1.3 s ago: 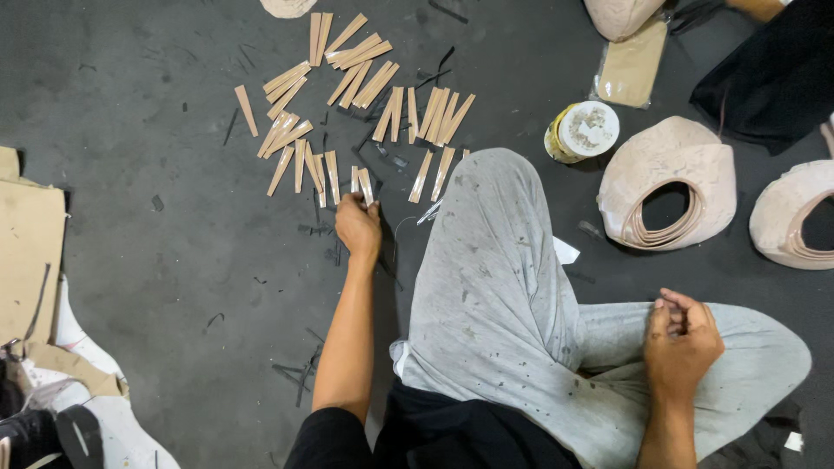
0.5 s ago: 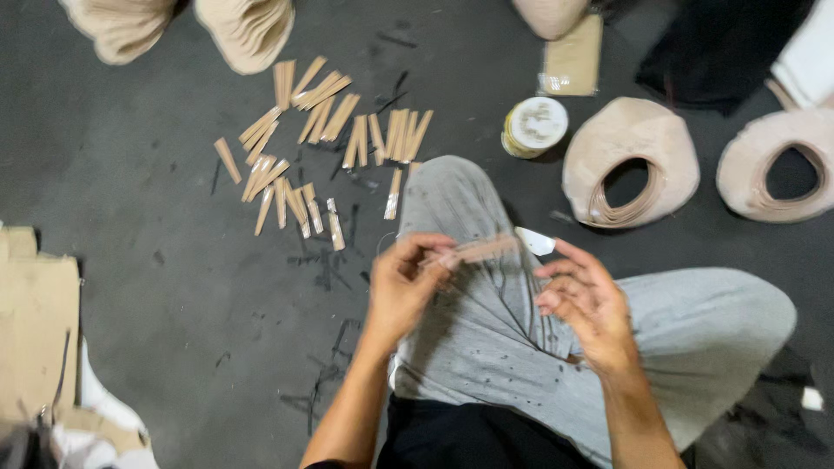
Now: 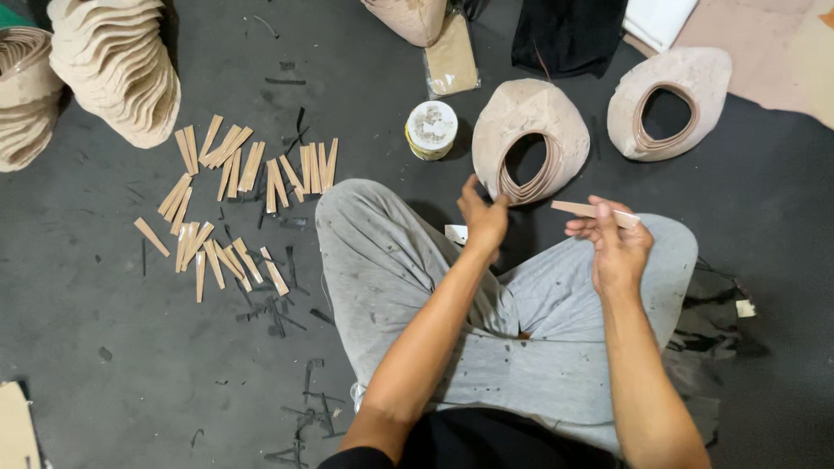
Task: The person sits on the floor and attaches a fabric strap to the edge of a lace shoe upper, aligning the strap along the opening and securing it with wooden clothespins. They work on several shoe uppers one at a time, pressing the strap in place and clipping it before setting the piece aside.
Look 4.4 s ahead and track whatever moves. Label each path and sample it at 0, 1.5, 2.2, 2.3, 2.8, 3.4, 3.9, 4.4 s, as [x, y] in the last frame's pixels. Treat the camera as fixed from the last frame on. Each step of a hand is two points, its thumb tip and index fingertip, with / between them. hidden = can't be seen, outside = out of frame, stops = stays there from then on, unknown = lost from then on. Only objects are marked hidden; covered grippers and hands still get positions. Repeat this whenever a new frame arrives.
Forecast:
tan fabric strap: [594, 212] [590, 176] [685, 253] [654, 258] [640, 256] [641, 239] [626, 223] [595, 216]
beige lace shoe upper: [530, 128] [548, 134] [622, 128] [571, 168] [475, 239] [481, 246] stops
left hand: [504, 188]/[468, 166] [492, 178]/[489, 159] [540, 196]/[535, 176] [536, 221]/[549, 208] [487, 251]/[488, 227] [500, 265]/[490, 232] [510, 276]/[498, 246] [508, 277]/[496, 249]
right hand: [600, 206]/[592, 199] [573, 167]/[585, 160] [635, 214]/[655, 215] [589, 240]/[604, 230] [676, 244]/[620, 250] [608, 252]/[607, 228] [587, 246]/[593, 214] [561, 237]/[573, 201]

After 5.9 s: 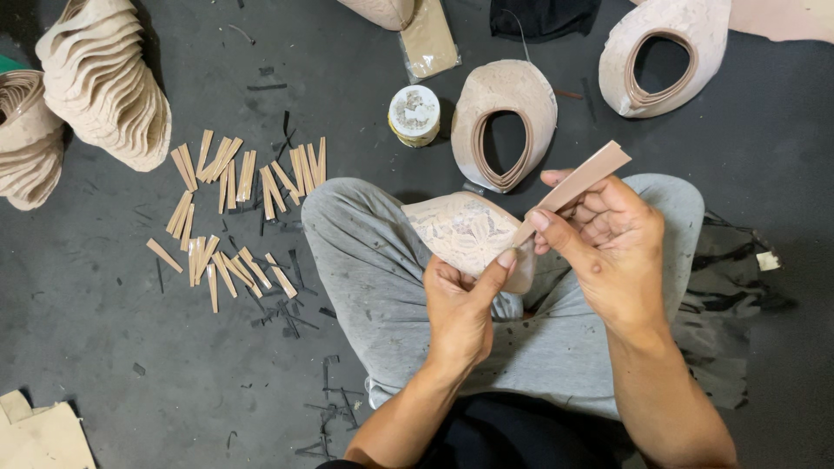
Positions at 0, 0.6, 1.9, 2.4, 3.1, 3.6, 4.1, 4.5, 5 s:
tan fabric strap: [573, 188] [571, 191] [566, 205] [518, 208] [524, 187] [494, 205] [537, 208] [473, 276] hidden
beige lace shoe upper: [467, 234] [461, 235] [465, 227] [442, 219] [442, 218] [443, 211] [647, 103] [641, 124] [538, 237]
left hand: [507, 256]/[490, 233] [511, 249]/[491, 234] [504, 266]/[488, 236] [497, 270]/[486, 245] [487, 254]/[479, 238] [487, 250]/[481, 231] [482, 245]/[463, 195] [464, 257]/[493, 232] [473, 252]/[487, 253]
right hand: [537, 216]/[547, 178] [533, 222]/[543, 183] [539, 232]/[592, 140] [513, 240]/[516, 168] [516, 248]/[522, 218] [517, 257]/[522, 222] [622, 201]/[614, 177] [610, 235]/[612, 215] [581, 305]/[567, 275]

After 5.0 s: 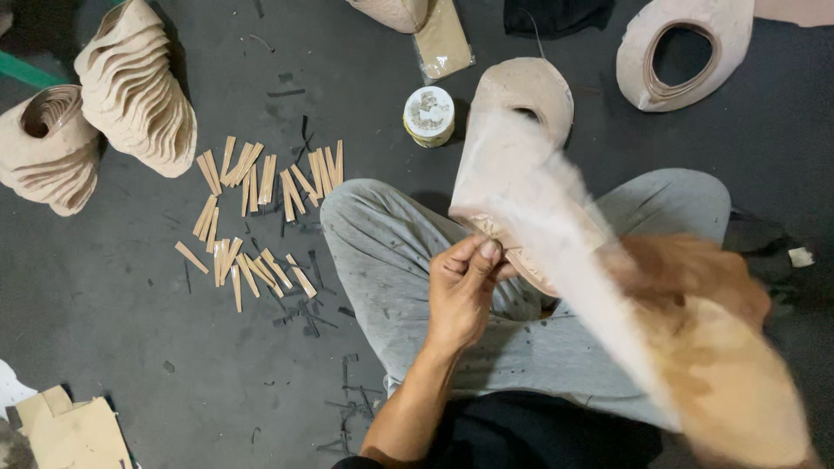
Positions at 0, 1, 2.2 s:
beige lace shoe upper: [554, 234] [583, 398] [491, 402]
left hand: [488, 250]/[503, 252] [504, 313]/[520, 315] [478, 282]/[493, 285]
right hand: [599, 302]/[584, 271] [530, 293]/[502, 224] [504, 273]/[513, 246]

